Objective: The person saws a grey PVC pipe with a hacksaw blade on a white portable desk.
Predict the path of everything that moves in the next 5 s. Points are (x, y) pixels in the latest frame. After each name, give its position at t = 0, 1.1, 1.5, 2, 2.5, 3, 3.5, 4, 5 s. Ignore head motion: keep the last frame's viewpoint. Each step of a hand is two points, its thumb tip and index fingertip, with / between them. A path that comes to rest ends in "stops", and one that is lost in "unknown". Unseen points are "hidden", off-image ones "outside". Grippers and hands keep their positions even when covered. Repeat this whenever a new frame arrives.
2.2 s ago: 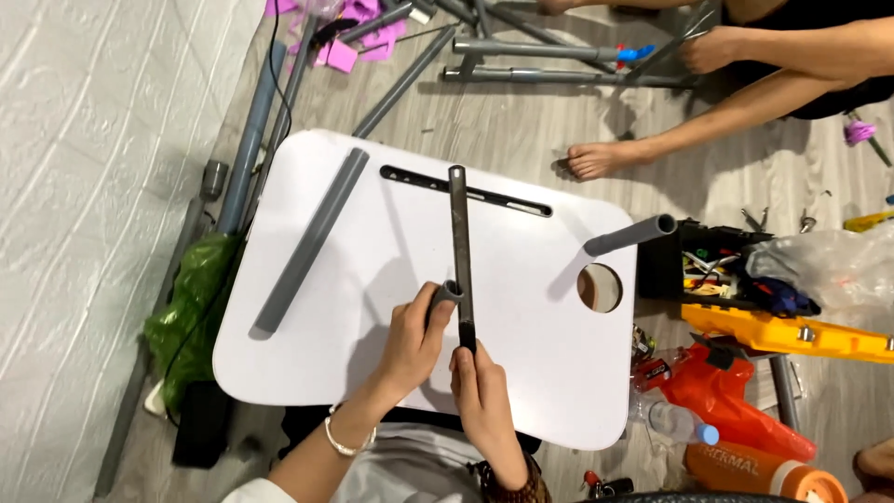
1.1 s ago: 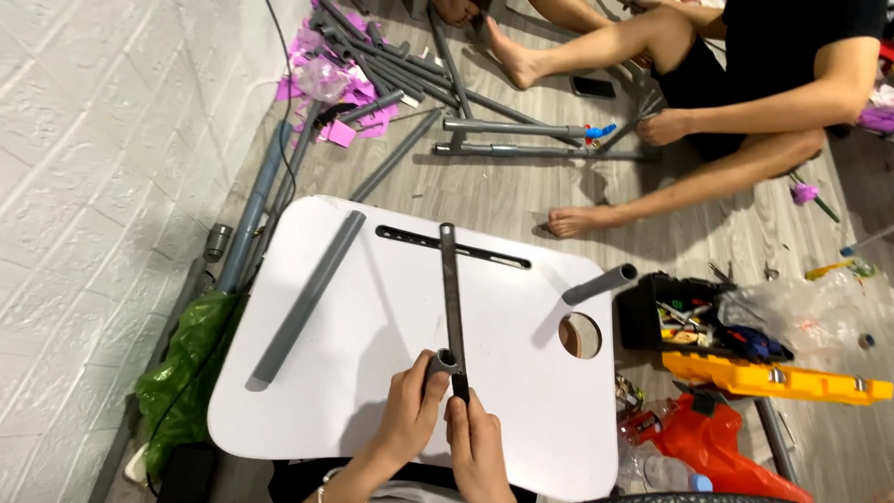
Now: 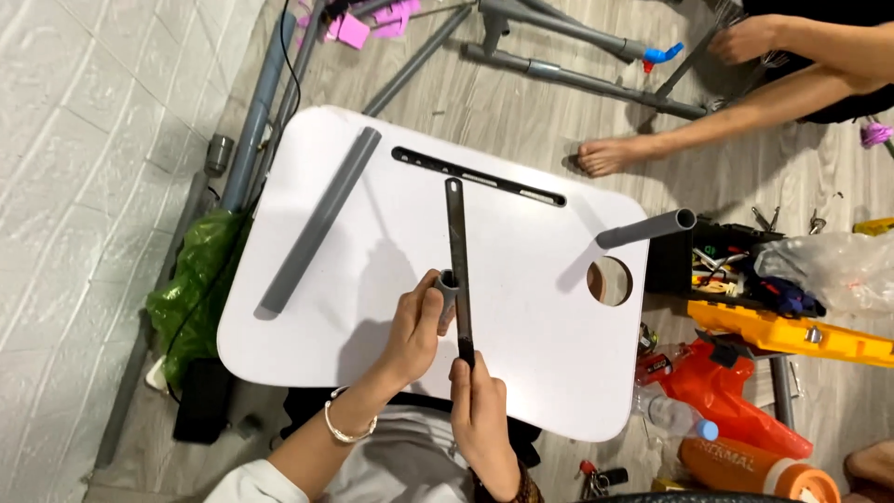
hacksaw blade with black taped handle: (460, 272) (473, 320) (492, 328) (512, 330) (506, 298) (484, 274) (473, 278) (488, 273) (443, 284)
short grey PVC pipe piece: (443, 296) (440, 314) (452, 320) (459, 323) (461, 315) (458, 322) (454, 312) (456, 326) (429, 289)
left hand: (435, 291)/(450, 308) (422, 295)/(455, 314) (430, 300)/(472, 317) (480, 351)/(484, 320) (479, 328)/(487, 310) (445, 294)/(463, 319) (430, 284)/(460, 311) (435, 292)/(464, 320) (416, 273)/(447, 303)
right hand: (462, 360)/(455, 372) (471, 387)/(462, 395) (474, 385)/(464, 391) (483, 380)/(470, 385) (483, 372)/(470, 387) (469, 358)/(458, 369) (457, 363)/(452, 372) (466, 362)/(458, 370) (454, 368)/(448, 371)

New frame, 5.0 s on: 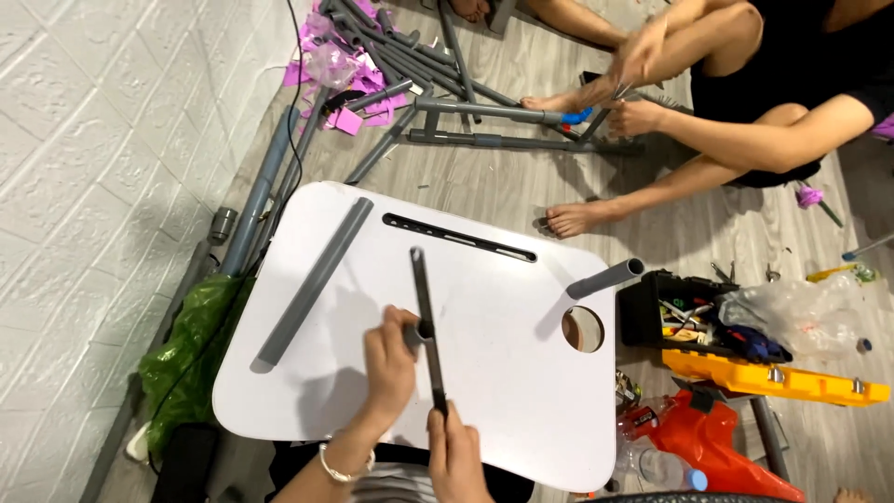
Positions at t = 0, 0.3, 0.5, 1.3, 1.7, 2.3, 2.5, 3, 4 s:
hacksaw blade with black taped handle: (427, 331) (435, 328) (463, 313) (454, 339) (448, 322) (425, 332) (448, 314) (434, 329) (428, 319)
short grey PVC pipe piece: (415, 334) (421, 339) (443, 363) (435, 373) (435, 356) (413, 336) (437, 359) (421, 325) (419, 341)
left hand: (403, 319)/(431, 347) (407, 321)/(436, 353) (423, 333)/(449, 361) (422, 337)/(446, 381) (410, 320)/(432, 369) (401, 315)/(431, 356) (418, 328)/(434, 373) (396, 298)/(420, 345) (399, 320)/(423, 364)

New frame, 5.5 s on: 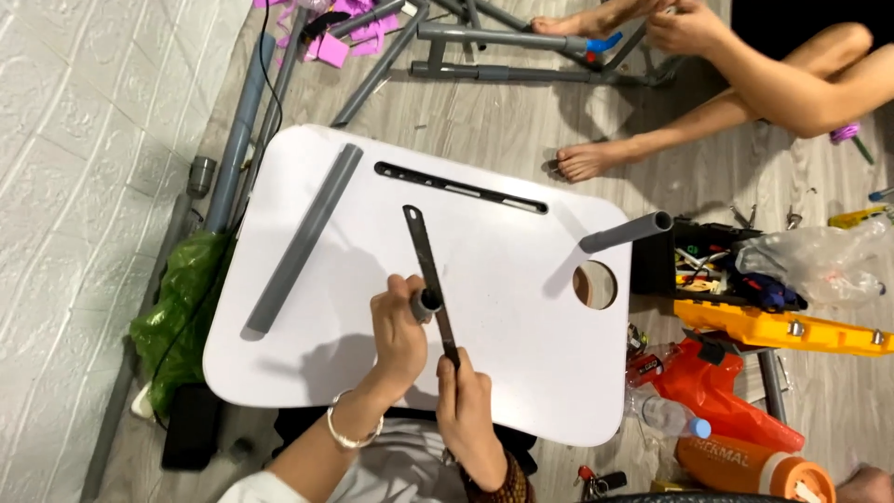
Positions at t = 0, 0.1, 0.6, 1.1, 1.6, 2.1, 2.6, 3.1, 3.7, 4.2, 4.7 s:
hacksaw blade with black taped handle: (432, 286) (440, 280) (458, 302) (450, 292) (465, 266) (471, 260) (452, 224) (435, 246) (452, 269) (420, 271) (425, 253)
short grey PVC pipe piece: (423, 303) (425, 299) (430, 312) (428, 308) (440, 317) (443, 307) (434, 288) (422, 282) (433, 309) (414, 312) (422, 310)
left hand: (393, 278)/(414, 317) (394, 277)/(418, 314) (409, 281)/(444, 320) (405, 280)/(438, 321) (411, 290)/(442, 327) (422, 277)/(452, 313) (413, 262)/(445, 304) (408, 288)/(439, 280) (428, 320)/(450, 301) (391, 292)/(425, 308) (390, 284)/(418, 315)
right hand: (442, 362)/(439, 368) (444, 362)/(440, 369) (453, 364)/(449, 371) (447, 363)/(444, 371) (448, 359)/(439, 363) (448, 353)/(440, 362) (445, 339)/(429, 341) (449, 358)/(456, 315) (457, 369)/(464, 331) (441, 369)/(455, 322) (434, 366)/(452, 315)

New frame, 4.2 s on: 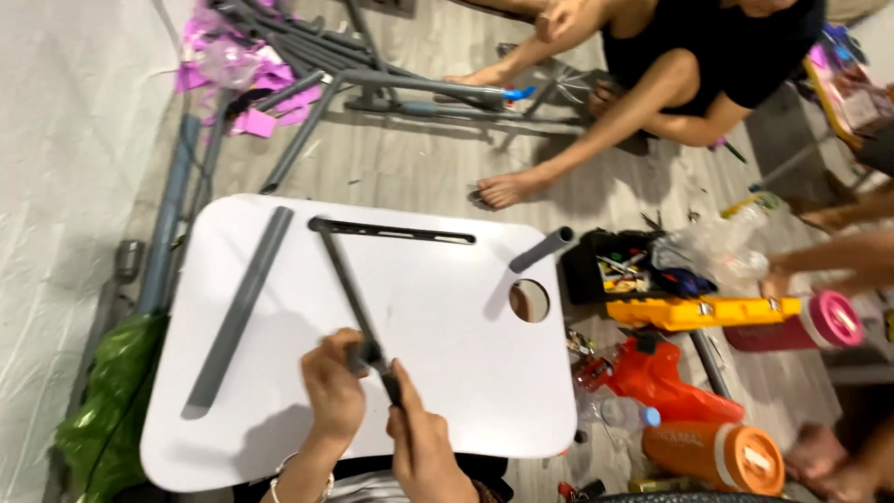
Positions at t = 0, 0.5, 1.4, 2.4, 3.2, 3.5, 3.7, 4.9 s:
hacksaw blade with black taped handle: (360, 317) (362, 299) (346, 315) (377, 302) (389, 301) (386, 307) (367, 330) (401, 324)
short grey PVC pipe piece: (360, 358) (369, 355) (340, 339) (374, 359) (375, 359) (375, 362) (351, 359) (369, 359)
left hand: (332, 343)/(372, 352) (331, 335)/(367, 360) (320, 328)/(348, 352) (338, 340)/(385, 364) (336, 344)/(374, 363) (339, 339)/(381, 364) (321, 334)/(367, 365) (346, 341)/(372, 362)
right hand: (397, 410)/(403, 359) (390, 408)/(399, 353) (384, 409)/(391, 361) (399, 415)/(405, 367) (401, 424)/(408, 374) (399, 426)/(409, 375) (396, 437)/(404, 386) (404, 414)/(396, 435)

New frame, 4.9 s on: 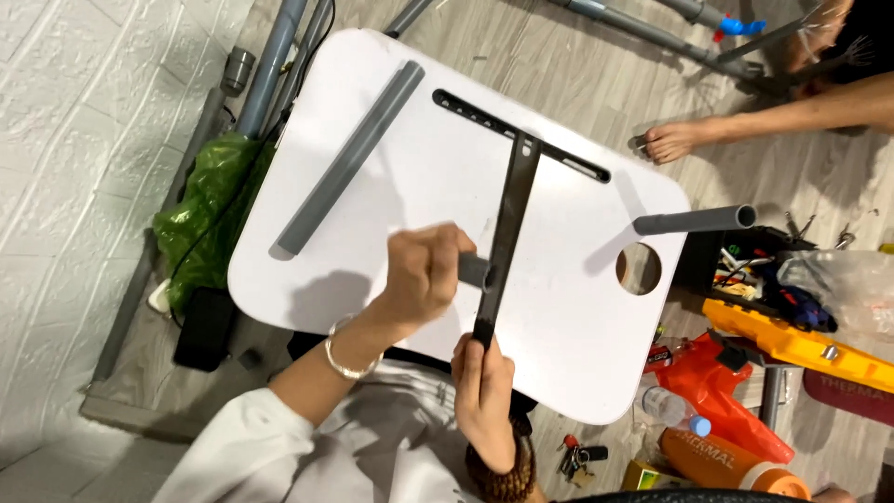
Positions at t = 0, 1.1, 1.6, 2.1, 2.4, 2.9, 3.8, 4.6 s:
hacksaw blade with black taped handle: (504, 243) (489, 208) (482, 221) (482, 222) (494, 213) (492, 228) (489, 244) (513, 221)
short grey PVC pipe piece: (471, 270) (473, 257) (468, 262) (466, 256) (471, 274) (472, 265) (473, 257) (494, 265)
left hand: (457, 245)/(467, 273) (446, 224)/(464, 258) (441, 229)/(458, 263) (440, 226)/(459, 256) (444, 231)/(460, 262) (446, 232)/(461, 265) (443, 223)/(468, 257) (480, 246)/(501, 268)
right hand: (481, 333)/(464, 347) (464, 314)/(451, 336) (461, 320)/(449, 340) (462, 319)/(450, 339) (467, 317)/(454, 340) (472, 322)/(461, 345) (471, 330)/(459, 356) (500, 332)/(478, 317)

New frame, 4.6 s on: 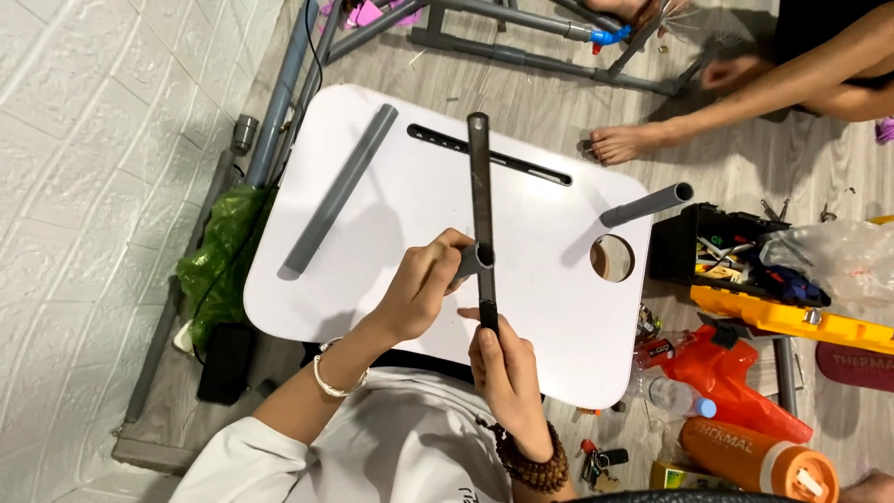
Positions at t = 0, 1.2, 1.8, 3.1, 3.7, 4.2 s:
hacksaw blade with black taped handle: (483, 225) (452, 247) (431, 228) (431, 231) (441, 232) (471, 221)
short grey PVC pipe piece: (467, 263) (441, 227) (428, 244) (436, 275) (439, 274) (455, 269)
left hand: (449, 245)/(476, 267) (418, 209)/(461, 239) (405, 223)/(435, 262) (412, 249)/(436, 288) (417, 250)/(435, 291) (350, 420)/(348, 420)
right hand: (483, 328)/(464, 317) (448, 386)/(473, 279) (462, 337)/(463, 296) (457, 331)/(458, 294) (457, 328)/(455, 299) (473, 315)/(464, 293)

